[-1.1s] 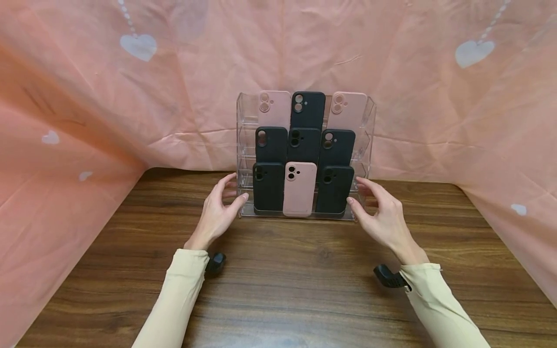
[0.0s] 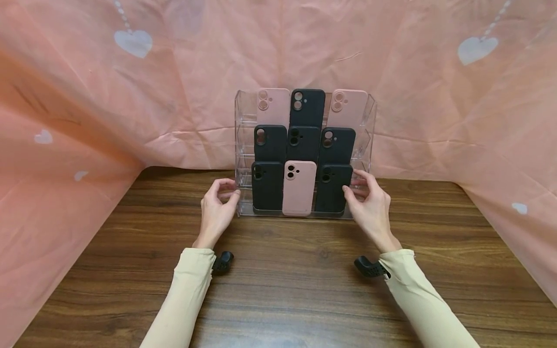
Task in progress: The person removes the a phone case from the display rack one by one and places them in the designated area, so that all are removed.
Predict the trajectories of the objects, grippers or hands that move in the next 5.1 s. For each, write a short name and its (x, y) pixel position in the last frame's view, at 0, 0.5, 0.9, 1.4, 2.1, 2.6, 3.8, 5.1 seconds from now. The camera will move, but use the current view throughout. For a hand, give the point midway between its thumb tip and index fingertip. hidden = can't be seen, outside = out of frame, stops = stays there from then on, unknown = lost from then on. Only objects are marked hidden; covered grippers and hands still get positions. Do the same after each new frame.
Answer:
black phone case: (332, 189) (333, 189) (333, 189) (335, 180) (334, 189) (328, 203) (302, 231) (278, 242)
right hand: (354, 180) (354, 181) (353, 181) (357, 173) (360, 175) (352, 190) (323, 211) (295, 221)

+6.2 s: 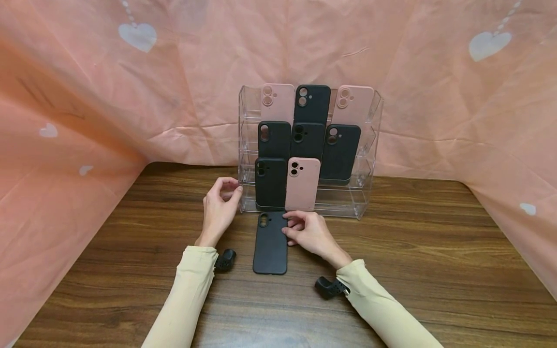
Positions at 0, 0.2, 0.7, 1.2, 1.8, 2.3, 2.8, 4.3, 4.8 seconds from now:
right hand: (288, 224) (287, 226) (294, 218) (309, 200) (322, 188) (324, 185) (320, 185) (326, 177) (328, 181)

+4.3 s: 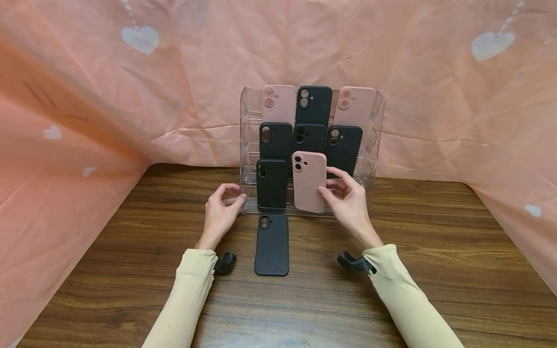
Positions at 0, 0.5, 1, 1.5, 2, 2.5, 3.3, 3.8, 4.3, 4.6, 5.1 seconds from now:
pink phone case: (310, 182) (311, 191) (310, 199) (310, 209) (311, 221) (311, 232) (310, 241) (307, 245) stops
right hand: (327, 178) (330, 182) (329, 191) (328, 200) (328, 211) (325, 221) (323, 230) (323, 235) (321, 237) stops

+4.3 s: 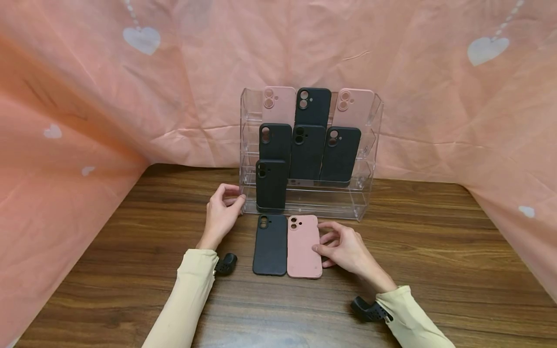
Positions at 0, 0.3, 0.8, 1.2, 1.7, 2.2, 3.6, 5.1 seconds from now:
right hand: (319, 237) (320, 240) (319, 239) (324, 229) (321, 213) (317, 200) (293, 185) (297, 177)

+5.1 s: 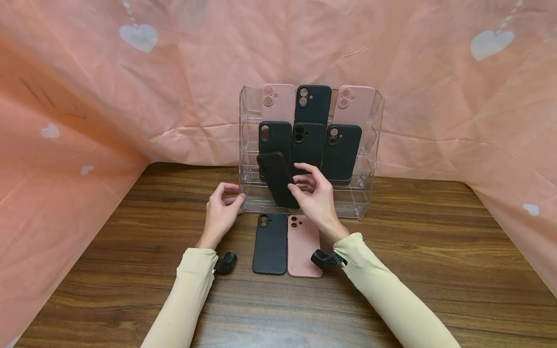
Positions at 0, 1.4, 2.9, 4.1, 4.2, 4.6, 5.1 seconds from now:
black phone case: (278, 180) (296, 192) (326, 218) (340, 239) (340, 239) (341, 244) (341, 248)
right hand: (297, 176) (314, 185) (343, 212) (357, 230) (357, 232) (358, 234) (358, 238)

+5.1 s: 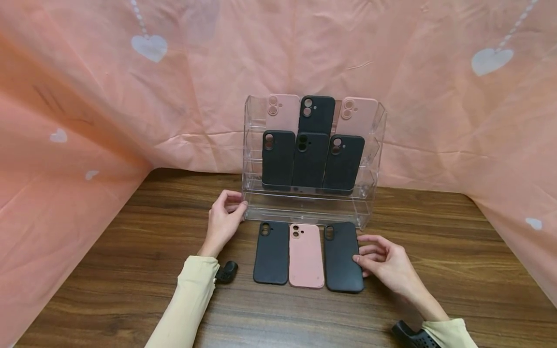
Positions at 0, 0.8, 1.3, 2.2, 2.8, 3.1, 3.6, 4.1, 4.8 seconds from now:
right hand: (360, 247) (354, 250) (353, 252) (365, 227) (373, 199) (375, 188) (375, 172) (371, 164) (365, 154)

